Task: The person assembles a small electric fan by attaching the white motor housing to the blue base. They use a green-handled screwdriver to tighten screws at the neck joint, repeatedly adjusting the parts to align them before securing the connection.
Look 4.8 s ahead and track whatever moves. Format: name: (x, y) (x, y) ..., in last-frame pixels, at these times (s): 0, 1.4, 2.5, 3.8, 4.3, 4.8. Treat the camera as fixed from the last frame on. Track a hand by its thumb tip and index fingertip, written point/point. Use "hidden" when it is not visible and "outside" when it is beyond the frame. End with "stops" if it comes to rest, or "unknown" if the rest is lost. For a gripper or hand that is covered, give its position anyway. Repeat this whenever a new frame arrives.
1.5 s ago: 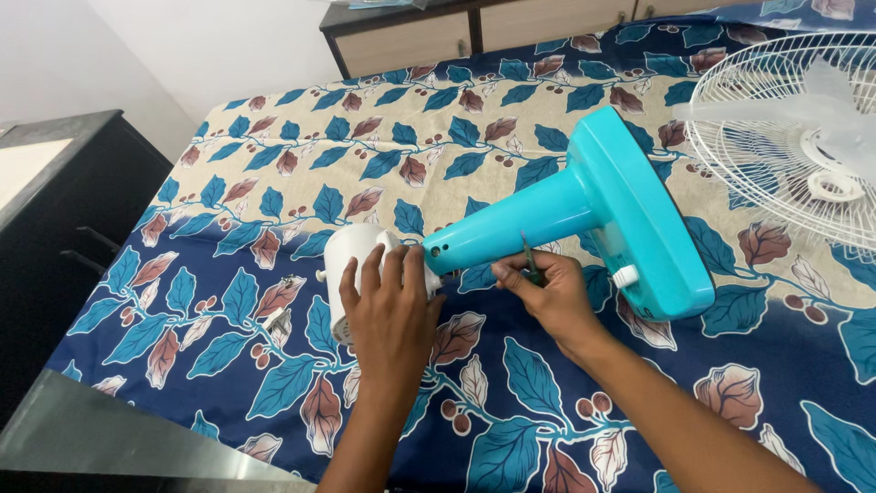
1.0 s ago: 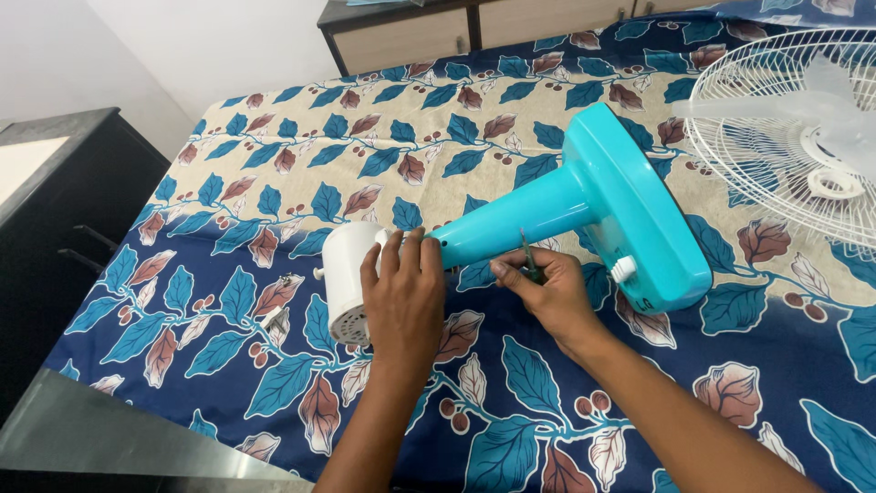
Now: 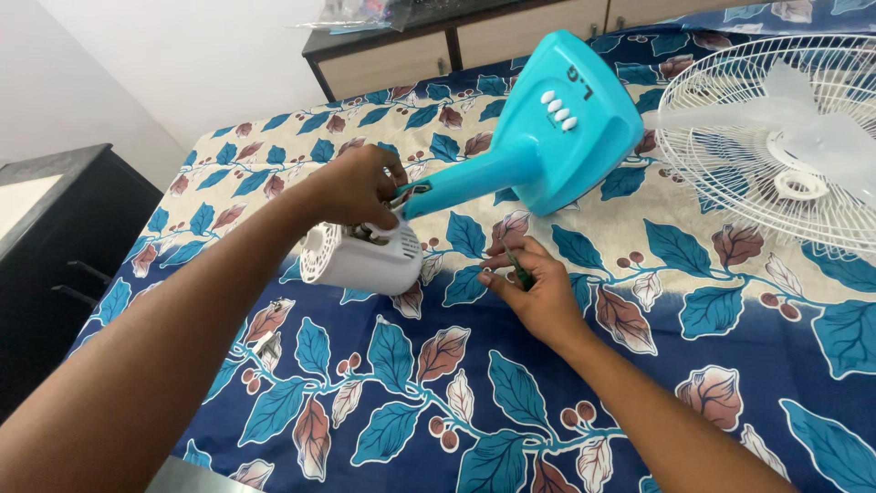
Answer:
green-handled screwdriver: (519, 270) (466, 242) (466, 256) (467, 243) stops
left hand: (390, 227)/(400, 184) (406, 242)/(409, 196) (405, 243)/(409, 197) (416, 248)/(409, 199) (410, 245)/(411, 202) (409, 248)/(412, 202)
right hand: (481, 280)/(484, 268) (424, 235)/(433, 232) (438, 235)/(437, 235) (432, 231)/(427, 241) (436, 233)/(438, 246) (439, 242)/(431, 243)

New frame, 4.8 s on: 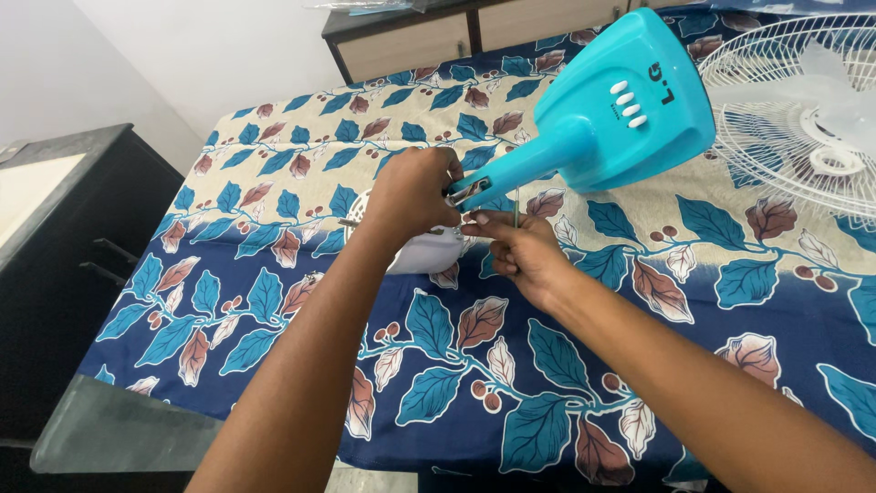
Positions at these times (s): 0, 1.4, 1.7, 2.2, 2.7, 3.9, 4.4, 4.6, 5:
green-handled screwdriver: (516, 219) (643, 251) (603, 234) (601, 237) (603, 238) (507, 218) (499, 229) stops
left hand: (451, 225)/(454, 180) (455, 224)/(453, 181) (453, 225)/(452, 181) (458, 225)/(454, 180) (458, 226)/(454, 181) (453, 223)/(454, 182) (461, 225)/(452, 181) (453, 221)/(453, 181) (468, 220)/(454, 177)
right hand: (482, 219)/(472, 221) (623, 258)/(617, 239) (589, 239)/(586, 225) (586, 247)/(592, 236) (586, 246)/(592, 237) (475, 218)/(478, 222) (479, 209)/(470, 224) stops

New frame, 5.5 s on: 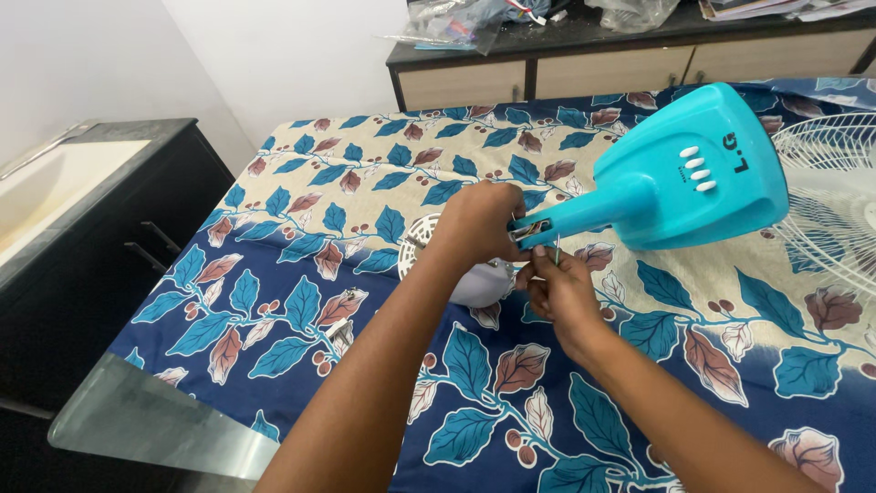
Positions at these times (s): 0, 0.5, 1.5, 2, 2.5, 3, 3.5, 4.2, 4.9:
right hand: (538, 245)/(521, 260) (543, 247)/(528, 258) (544, 248)/(528, 255) (539, 249)/(527, 260) (533, 250)/(531, 262) (539, 254)/(538, 264) (532, 250)/(531, 265) (536, 250)/(534, 266) (532, 252)/(527, 263)

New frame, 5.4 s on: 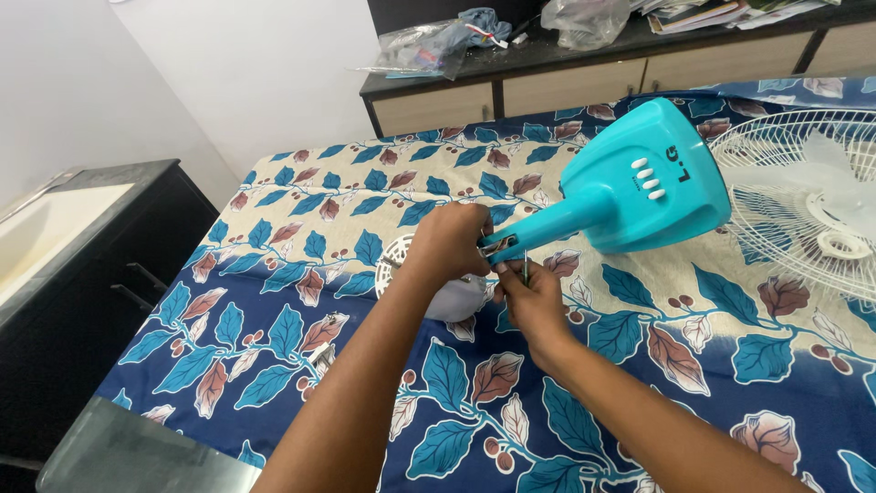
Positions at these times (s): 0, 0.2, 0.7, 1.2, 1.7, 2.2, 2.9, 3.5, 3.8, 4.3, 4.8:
green-handled screwdriver: (526, 275) (523, 273) (520, 288) (536, 273) (526, 275) (519, 281) (517, 292) (524, 294) (541, 295) (556, 306) (540, 292)
right hand: (500, 265)/(495, 279) (503, 264)/(495, 276) (505, 267)/(495, 275) (496, 270)/(496, 272) (496, 266)/(493, 278) (500, 269)/(497, 276) (507, 266)/(497, 273) (514, 271)/(503, 277) (530, 307)/(532, 285) (547, 305)/(540, 287) (530, 295)/(520, 289)

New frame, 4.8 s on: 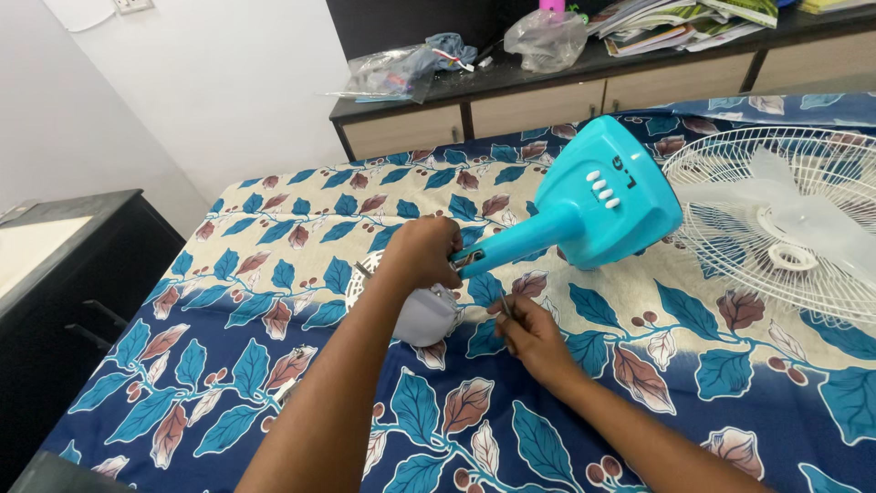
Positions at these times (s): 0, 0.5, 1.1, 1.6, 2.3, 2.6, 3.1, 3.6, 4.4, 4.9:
blue fan base with white motor housing: (552, 226) (561, 242) (599, 275) (589, 285) (588, 286) (587, 274) (594, 265) (590, 262) (596, 272) (599, 277)
green-handled screwdriver: (511, 314) (506, 312) (524, 290) (524, 322) (503, 350) (503, 350) (489, 319) (497, 274) (484, 282) (473, 288)
left hand: (454, 289)/(453, 253) (456, 296)/(460, 277) (487, 370)/(483, 345) (386, 410)/(360, 354) (372, 274)/(397, 278) (376, 286)/(388, 277) (364, 291)/(383, 289) (486, 365)/(475, 301) (483, 374)/(481, 310) (483, 375)/(479, 309)
right hand: (500, 318)/(490, 311) (511, 321)/(500, 284) (512, 302)/(504, 282) (505, 334)/(512, 328) (513, 390)/(488, 328) (524, 386)/(493, 328) (502, 350)/(492, 291) (491, 289)/(482, 280) (480, 297)/(481, 255) (471, 298)/(467, 269)

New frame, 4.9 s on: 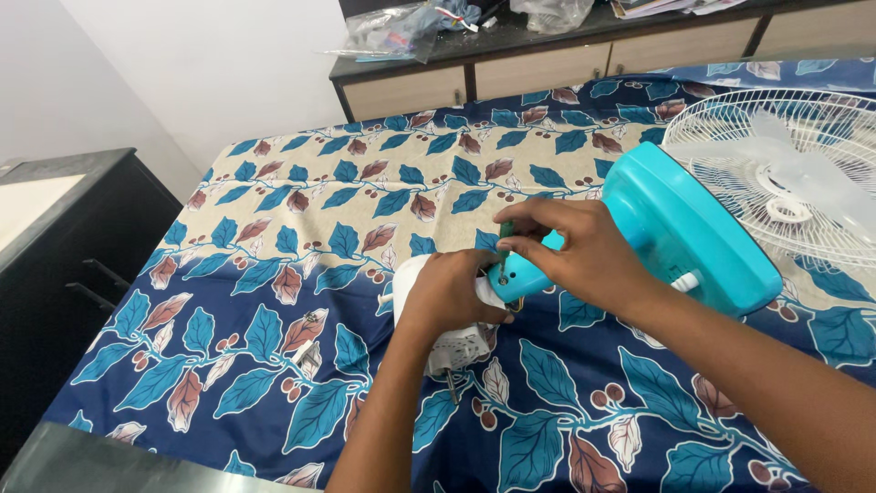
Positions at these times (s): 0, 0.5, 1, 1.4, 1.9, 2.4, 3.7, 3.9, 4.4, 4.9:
left hand: (504, 325)/(498, 264) (503, 325)/(497, 264) (502, 325)/(488, 276) (500, 326)/(484, 281) (501, 325)/(488, 281) (502, 325)/(494, 276) (501, 322)/(490, 276) (501, 322)/(491, 277) (505, 322)/(485, 277) (501, 323)/(479, 284)
right hand: (503, 248)/(499, 220) (501, 257)/(497, 233) (485, 258)/(508, 242) (484, 264)/(494, 246) (493, 276)/(505, 252) (508, 265)/(489, 246) (503, 279)/(519, 248) (501, 264)/(493, 240) (490, 265)/(491, 254) (519, 273)/(511, 270)

